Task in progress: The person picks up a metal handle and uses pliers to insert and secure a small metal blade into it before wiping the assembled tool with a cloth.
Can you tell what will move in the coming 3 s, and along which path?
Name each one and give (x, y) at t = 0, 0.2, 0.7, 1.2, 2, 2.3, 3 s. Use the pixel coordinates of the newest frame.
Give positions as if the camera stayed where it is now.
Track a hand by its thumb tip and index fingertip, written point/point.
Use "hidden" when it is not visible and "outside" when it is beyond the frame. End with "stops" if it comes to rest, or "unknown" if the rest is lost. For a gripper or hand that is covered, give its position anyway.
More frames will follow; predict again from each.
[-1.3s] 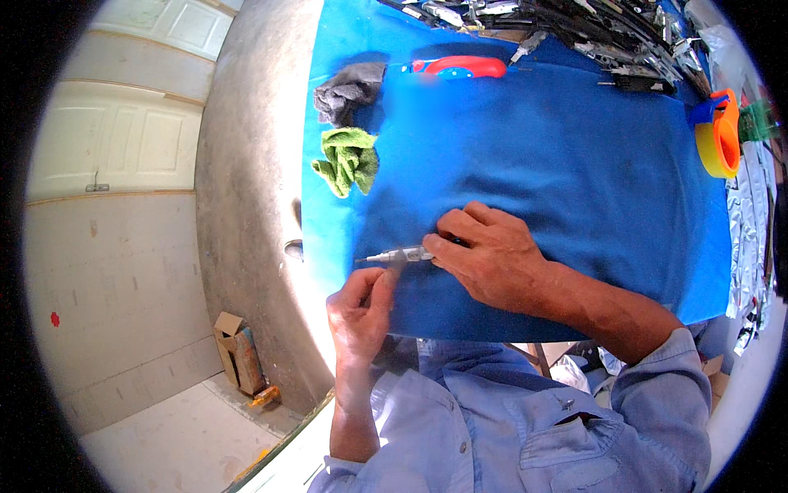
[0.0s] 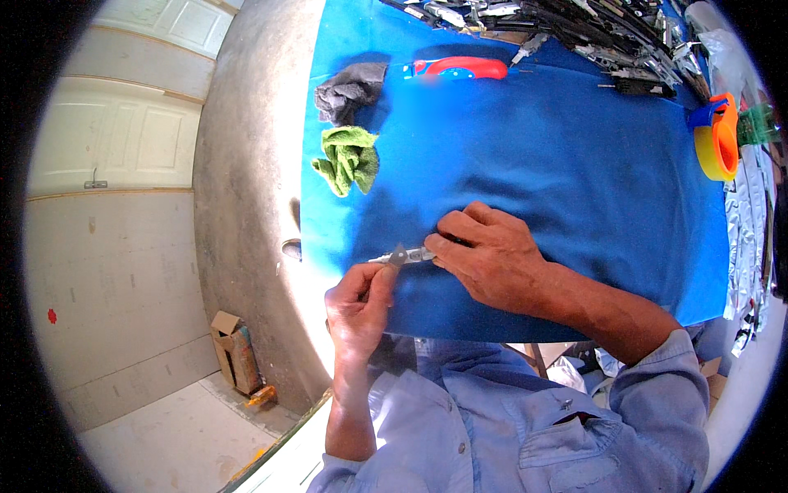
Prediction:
silver tapered metal handle: (414, 255) (416, 257) (416, 257) (406, 260) (310, 371) (299, 380) (296, 393)
small thin metal blade: (396, 259) (399, 262) (397, 276) (370, 299) (299, 379) (293, 385) (299, 397)
left hand: (388, 269)/(389, 269) (390, 274)/(392, 276) (392, 289)/(389, 283) (373, 318)/(378, 314) (304, 392)/(311, 387) (298, 398)/(305, 393) (299, 405)/(306, 403)
right hand: (446, 263)/(436, 247) (449, 267)/(441, 251) (444, 268)/(445, 253) (437, 280)/(428, 253) (316, 375)/(312, 370) (301, 385)/(298, 376) (295, 402)/(302, 391)

